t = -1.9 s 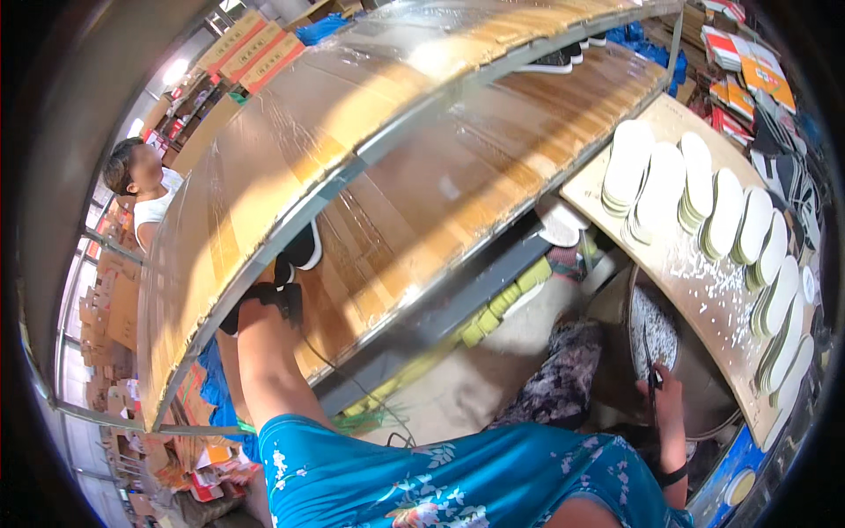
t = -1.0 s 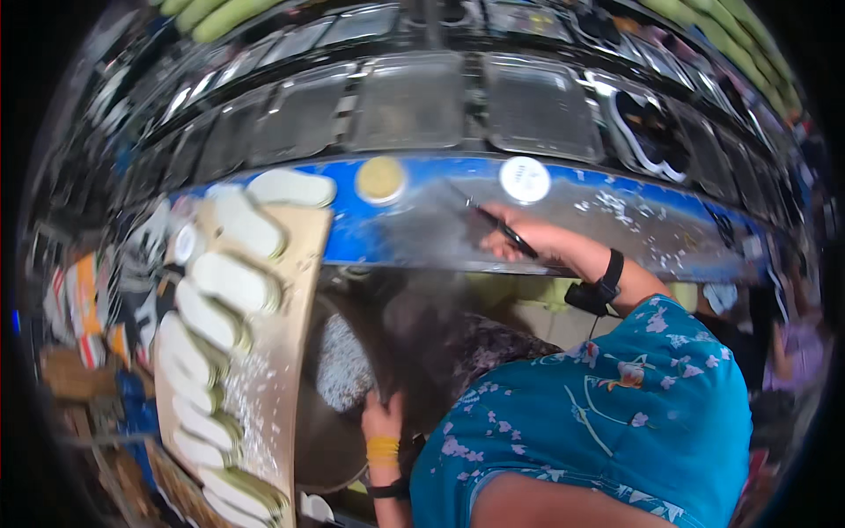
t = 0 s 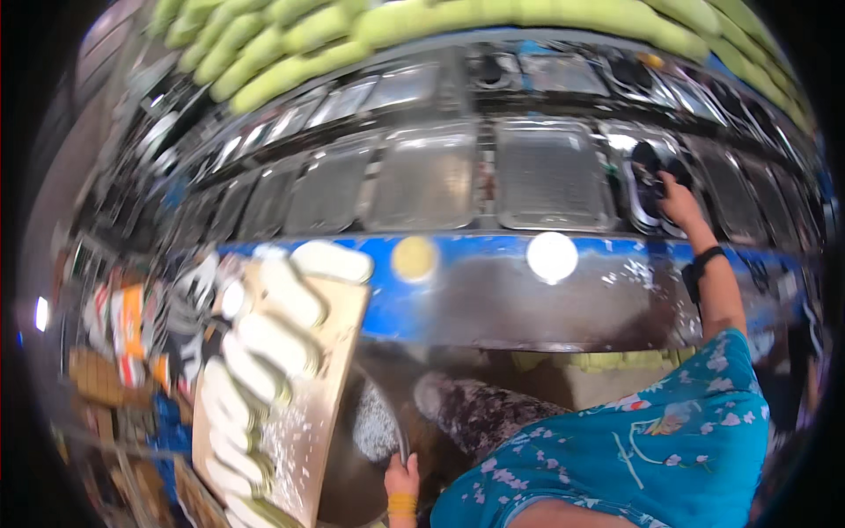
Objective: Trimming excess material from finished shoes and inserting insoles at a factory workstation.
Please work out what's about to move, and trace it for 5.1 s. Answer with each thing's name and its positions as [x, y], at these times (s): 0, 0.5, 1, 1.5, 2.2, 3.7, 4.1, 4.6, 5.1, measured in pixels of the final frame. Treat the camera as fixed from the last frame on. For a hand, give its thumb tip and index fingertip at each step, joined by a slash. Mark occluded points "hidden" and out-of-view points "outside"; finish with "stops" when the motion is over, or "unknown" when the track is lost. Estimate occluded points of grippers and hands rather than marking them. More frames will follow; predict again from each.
black scissors: [659, 186] [359, 379] outside [392, 468] outside [464, 350] stops
pair of black slip-on shoes: [656, 187] [317, 381] [334, 505] outside outside [349, 498] stops
left hand: [412, 456]/[402, 457] [376, 494]/[373, 479] [348, 516]/[359, 519] outside outside [358, 518]/[352, 511] outside outside outside
right hand: [665, 202]/[662, 170] [415, 349]/[362, 320] [396, 501]/[360, 497] [398, 464]/[385, 452] [381, 517]/[353, 495] [358, 462]/[337, 453] [322, 517]/[312, 509] [454, 181]/[428, 167] outside

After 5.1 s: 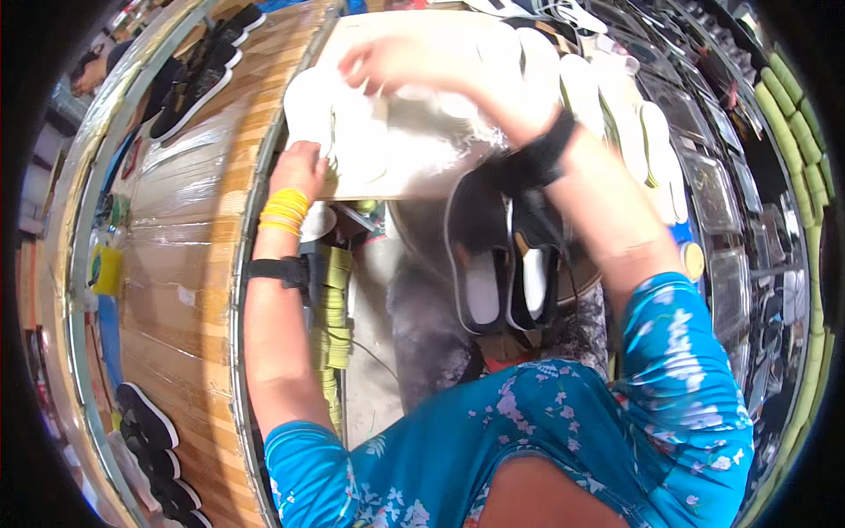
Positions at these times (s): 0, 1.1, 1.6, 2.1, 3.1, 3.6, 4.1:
pair of black slip-on shoes: [506, 251] [506, 251] [506, 251] [506, 251] [500, 241] [494, 232] [507, 249]
white and green insole: [309, 112] [353, 226] [532, 328] [486, 283] [467, 246] [458, 230] [474, 255]
white and green insole: [359, 119] [596, 196] [538, 317] [517, 276] [511, 254] [522, 266] [532, 277]
left hand: [322, 163]/[317, 148] [225, 272]/[244, 257] [503, 401]/[504, 379] [466, 331]/[480, 306] [451, 295]/[452, 268] [441, 277]/[457, 240] [538, 305]/[494, 295]
right hand: [340, 91]/[340, 79] [714, 190]/[704, 171] [568, 405]/[570, 396] [547, 331]/[538, 319] [534, 314]/[529, 302] [524, 300]/[517, 280] [590, 238]/[583, 221]

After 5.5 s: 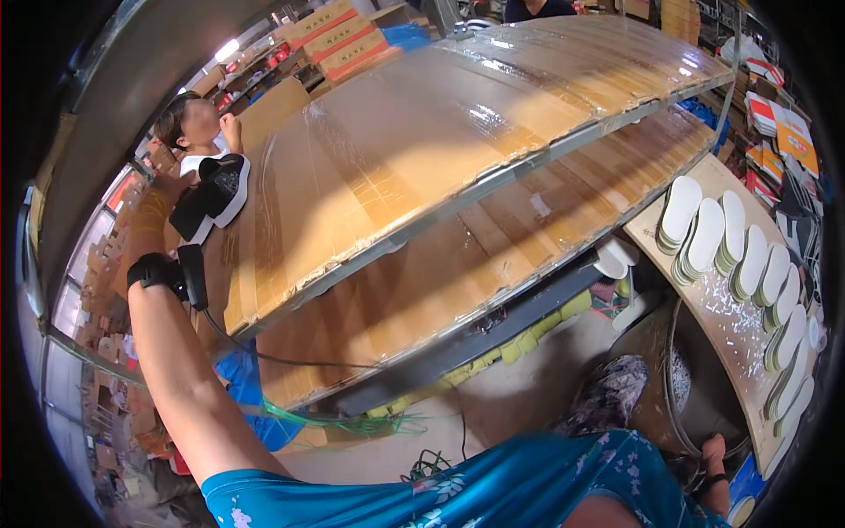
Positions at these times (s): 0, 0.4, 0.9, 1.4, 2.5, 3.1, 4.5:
left hand: [187, 171]/[175, 194] [241, 190]/[234, 199] [646, 459]/[671, 434] [670, 441]/[675, 424] [670, 440]/[672, 427] [675, 439]/[683, 428] [530, 323]/[531, 323]

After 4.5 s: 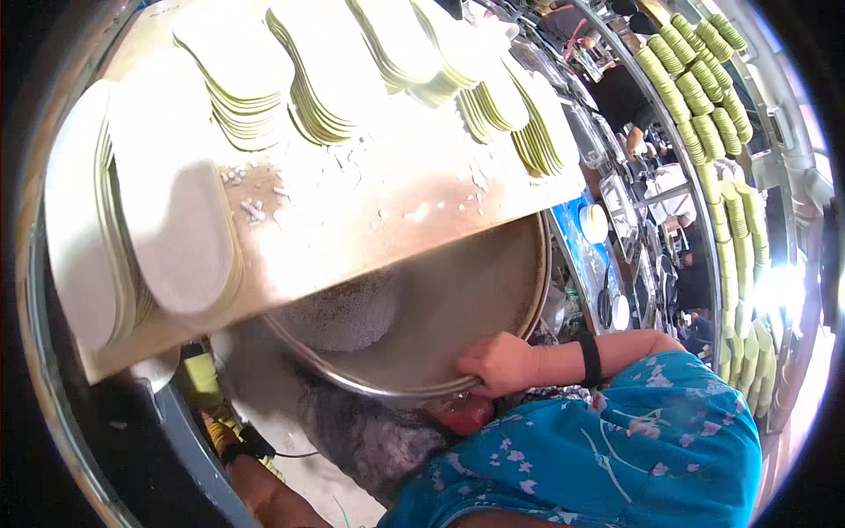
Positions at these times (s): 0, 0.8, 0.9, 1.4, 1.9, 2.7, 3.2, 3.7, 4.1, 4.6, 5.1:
stack of white and green insoles: hidden hidden hidden hidden hidden [256, 409] [345, 519] [513, 336] [508, 275] [507, 272] [605, 337]
stack of white and green insoles: hidden hidden hidden hidden hidden [267, 431] outside [489, 387] [487, 303] [486, 307] [496, 226]
left hand: [218, 426]/[217, 422] [212, 413]/[223, 421] [204, 398]/[226, 414] [203, 388]/[214, 394] [196, 395]/[210, 390] [254, 459]/[260, 445] outside [355, 486]/[439, 401] [512, 326]/[481, 301] [499, 340]/[458, 310] [487, 352]/[513, 313]
right hand: [475, 387]/[465, 370] [494, 385]/[469, 367] [495, 385]/[468, 365] [496, 385]/[467, 364] [498, 384]/[469, 364] [476, 382]/[467, 365] [479, 407]/[456, 377] [569, 394]/[533, 324] [512, 360]/[517, 298] [526, 351]/[527, 293] [618, 372]/[600, 326]

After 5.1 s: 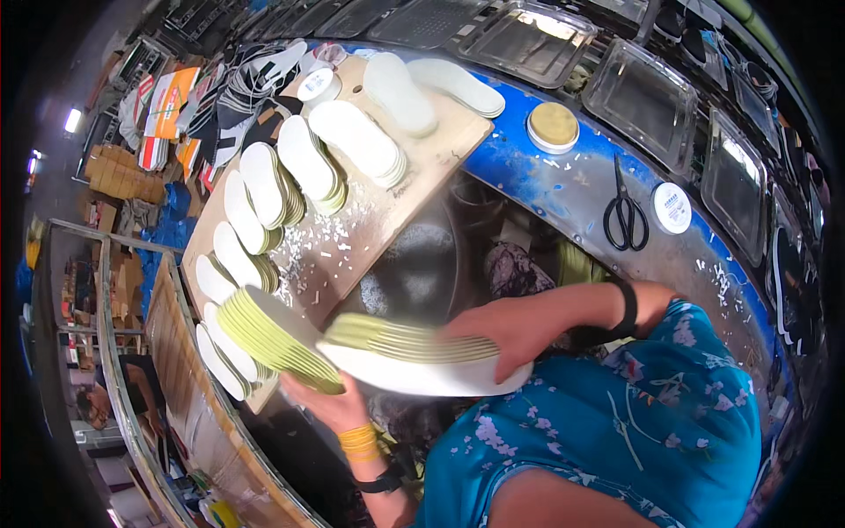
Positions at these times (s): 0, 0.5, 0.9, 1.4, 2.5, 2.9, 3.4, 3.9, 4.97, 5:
stack of white and green insoles: [420, 356] [384, 53] [388, 88] [378, 89] [381, 99] stops
stack of white and green insoles: [277, 338] [297, 340] [310, 344] [318, 327] [404, 345] [464, 216] [449, 79] [453, 77] [460, 89] [460, 89]
left hand: [338, 374]/[283, 372] [319, 358]/[271, 361] [327, 366]/[280, 363] [337, 354]/[289, 349] [471, 402]/[499, 385] [341, 316]/[337, 304] [408, 333]/[405, 328] [412, 330]/[408, 325] [396, 331]/[398, 337] [394, 332]/[396, 338]
right hand: [503, 378]/[440, 337] [408, 70]/[394, 55] [400, 97]/[417, 77] [392, 93]/[407, 71] [482, 334]/[446, 334] [548, 238]/[511, 213] [470, 78]/[465, 84] [476, 78]/[498, 65] unknown

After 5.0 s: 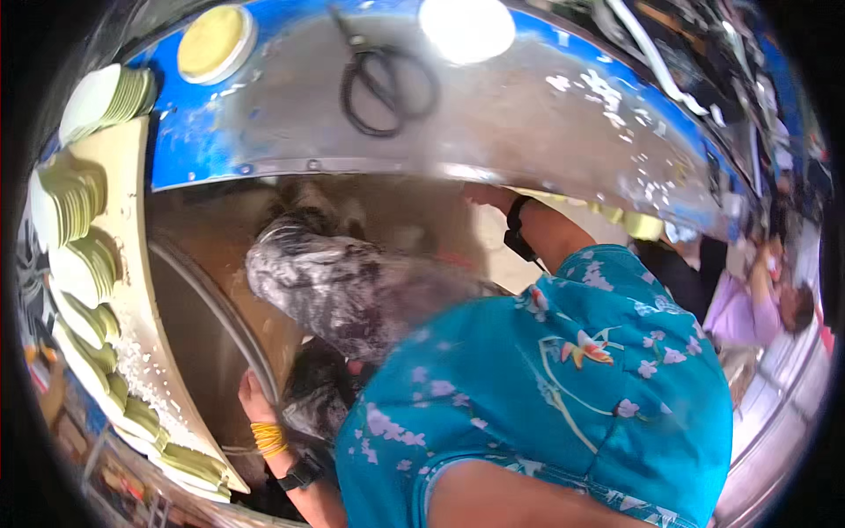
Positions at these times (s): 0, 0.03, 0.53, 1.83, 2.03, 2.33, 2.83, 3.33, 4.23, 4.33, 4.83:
bundle of green insoles: hidden hidden hidden hidden hidden hidden [450, 191] [461, 215] [220, 417] stops
left hand: [249, 372]/[258, 369] [248, 374]/[257, 371] [253, 382]/[263, 381] [256, 390]/[262, 389] [256, 388]/[263, 389] [257, 389]/[267, 389] [247, 368]/[254, 362] [248, 368]/[240, 357] [229, 414]/[209, 439] [252, 410]/[217, 434] [261, 423]/[221, 432]

